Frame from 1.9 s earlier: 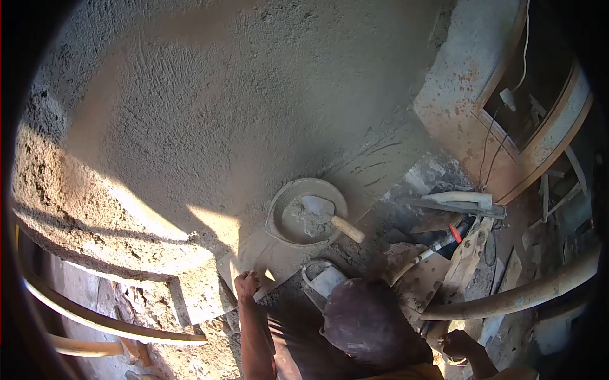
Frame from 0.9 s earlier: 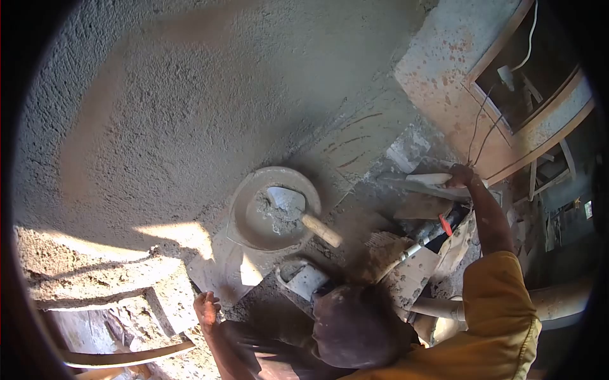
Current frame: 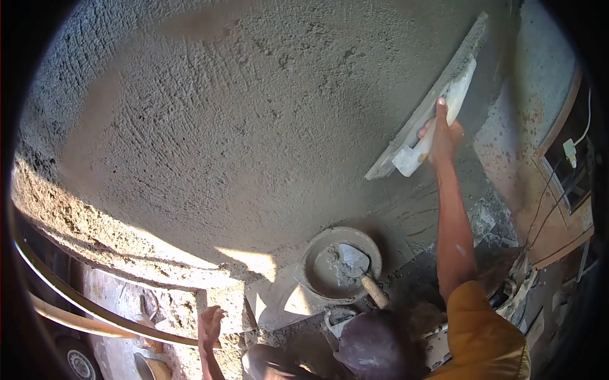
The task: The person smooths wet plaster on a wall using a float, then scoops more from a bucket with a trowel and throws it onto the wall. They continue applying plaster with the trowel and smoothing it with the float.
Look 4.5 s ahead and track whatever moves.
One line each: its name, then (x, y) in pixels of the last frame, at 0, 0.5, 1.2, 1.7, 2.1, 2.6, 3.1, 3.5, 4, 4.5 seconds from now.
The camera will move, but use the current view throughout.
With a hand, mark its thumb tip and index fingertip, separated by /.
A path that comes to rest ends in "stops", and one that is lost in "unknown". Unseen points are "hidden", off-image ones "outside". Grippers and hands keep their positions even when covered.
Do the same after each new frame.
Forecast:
long plastering float with white handle: (436, 103) (190, 130) (163, 227) outside (83, 176) outside hidden (452, 38) (268, 65) outside
left hand: (220, 310)/(219, 308) (158, 277)/(167, 269) (166, 332)/(172, 326) outside (145, 342)/(150, 334) (118, 337)/(122, 332) (70, 247)/(75, 229) (37, 220)/(29, 212) unknown
right hand: (439, 100)/(433, 112) (244, 195)/(264, 186) (212, 247)/(210, 237) (235, 43)/(277, 51) (136, 214)/(134, 194) outside (56, 83)/(79, 39) (440, 36)/(441, 48) (303, 115)/(318, 90) outside/(486, 6)

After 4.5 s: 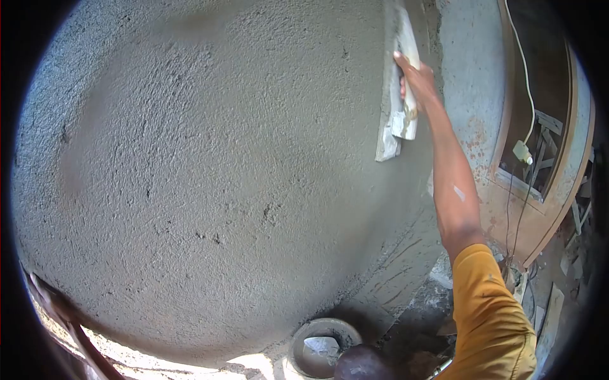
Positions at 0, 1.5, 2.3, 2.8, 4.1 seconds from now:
long plastering float with white handle: (398, 66) (294, 147) (388, 122) (322, 69) (394, 77)
right hand: (395, 55)/(400, 70) (338, 187)/(352, 176) (392, 126)/(393, 138) (339, 88)/(354, 93) (409, 29)/(418, 40)

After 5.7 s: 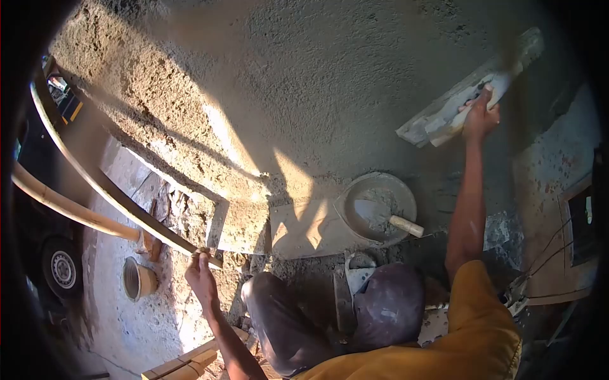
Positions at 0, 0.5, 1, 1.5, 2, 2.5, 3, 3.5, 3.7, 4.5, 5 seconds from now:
long plastering float with white handle: (473, 93) (278, 81) (348, 152) (293, 139) (186, 226) (191, 237) (204, 216) stops
pointed trowel with wooden handle: (386, 218) (386, 218) (386, 218) (386, 218) (386, 218) (386, 218) (386, 218) (397, 205) (402, 189) (386, 208) (397, 216)
left hand: (204, 255)/(204, 248) (291, 297)/(273, 278) outside outside/(272, 378) (204, 248)/(197, 248) (203, 272)/(195, 270) (210, 234)/(201, 234) (249, 263)/(240, 255) (313, 229)/(307, 223) (348, 204)/(348, 213) (352, 208)/(348, 219)
right hand: (481, 83)/(477, 91) (288, 115)/(303, 98) (358, 164)/(353, 152) (281, 185)/(288, 168) (221, 268)/(213, 247) (350, 278)/(352, 278) (407, 237)/(406, 241) (416, 216)/(414, 206) (427, 198)/(425, 193) (398, 214)/(400, 209) (410, 222)/(414, 222)

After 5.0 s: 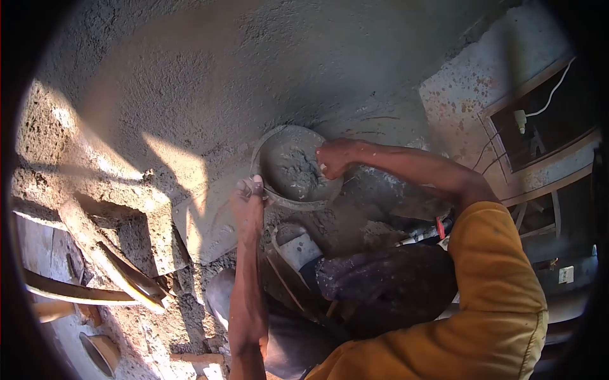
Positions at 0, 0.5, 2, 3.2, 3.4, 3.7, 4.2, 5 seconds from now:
pointed trowel with wooden handle: (314, 168) (303, 156) (321, 174) (262, 178) (241, 202) (230, 240) (219, 257) (223, 257)
round mortar bucket: (297, 167) (299, 164) (296, 166) (231, 219) (217, 247) (211, 282) (213, 275) (216, 272)
left hand: (259, 176)/(259, 190) (260, 172)/(261, 185) (260, 175)/(259, 191) (180, 234)/(191, 238) (164, 264)/(174, 267) (159, 294)/(174, 299) (168, 287)/(172, 281) (167, 283)/(177, 283)
right hand: (332, 171)/(336, 169) (329, 167)/(329, 159) (334, 171)/(337, 168) (267, 184)/(266, 189) (249, 209)/(250, 216) (239, 248)/(239, 254) (238, 261)/(235, 249) (251, 261)/(251, 257)

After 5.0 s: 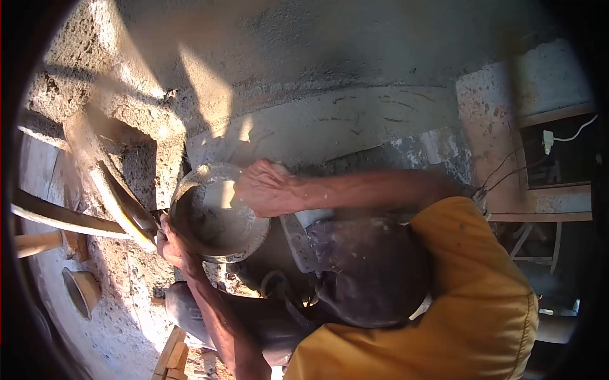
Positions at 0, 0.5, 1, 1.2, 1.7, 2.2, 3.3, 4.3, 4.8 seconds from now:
pointed trowel with wooden handle: (233, 193) (254, 197) (300, 202) (299, 73) (242, 179) (245, 193) (251, 208) (385, 62) (228, 208)
left hand: (164, 216)/(174, 218) (168, 224)/(171, 216) (160, 218)/(172, 220) (158, 217)/(171, 219) (162, 215)/(169, 214) (162, 216)/(169, 216) (164, 217)/(171, 217) (167, 203)/(175, 207) (166, 207)/(172, 206)
right hand: (262, 202)/(263, 198) (258, 212)/(268, 203) (296, 191)/(308, 187) (287, 80)/(297, 88) (252, 194)/(251, 185) (253, 202)/(258, 188) (254, 209)/(255, 198) (398, 54)/(400, 63) (252, 213)/(249, 206)

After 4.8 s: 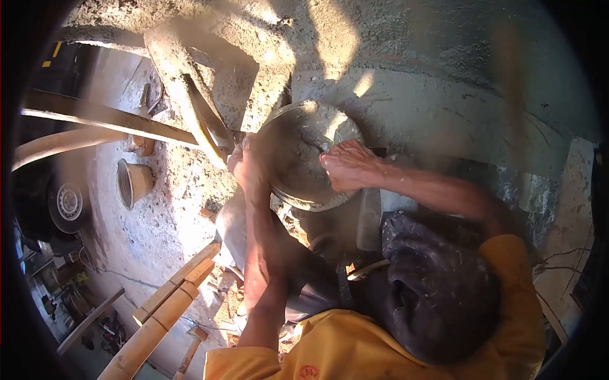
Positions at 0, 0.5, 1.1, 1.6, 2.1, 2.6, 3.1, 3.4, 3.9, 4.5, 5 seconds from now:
long plastering float with white handle: (188, 95) (188, 95) (188, 95) (188, 95) (188, 95) (188, 95) (188, 95) (188, 95) (188, 95) (187, 89) (69, 36)
pointed trowel with wooden handle: (316, 152) (374, 142) (519, 146) (404, 125) (340, 148) (480, 183) (580, 133) (455, 143) (323, 176) stops
round mortar bucket: (306, 156) (316, 156) (312, 153) (319, 152) (311, 160) (325, 153) (326, 150) (320, 157) (309, 160) (304, 163) (304, 163)
left hand: (250, 137)/(257, 137) (248, 140)/(258, 141) (240, 149)/(238, 137) (253, 134)/(261, 134) (251, 141)/(259, 140) (249, 137)/(248, 136) (249, 132)/(249, 136) (249, 135)/(247, 140) (246, 141)/(250, 139) (206, 119)/(195, 121) (90, 74)/(89, 67)
right hand: (340, 175)/(340, 167) (413, 161)/(424, 157) (529, 148)/(531, 153) (452, 140)/(453, 132) (366, 165)/(372, 157) (512, 201)/(516, 197) (588, 144)/(589, 155) (505, 166)/(513, 167) (508, 187)/(510, 193) (481, 206)/(480, 207) (483, 126)/(478, 122)

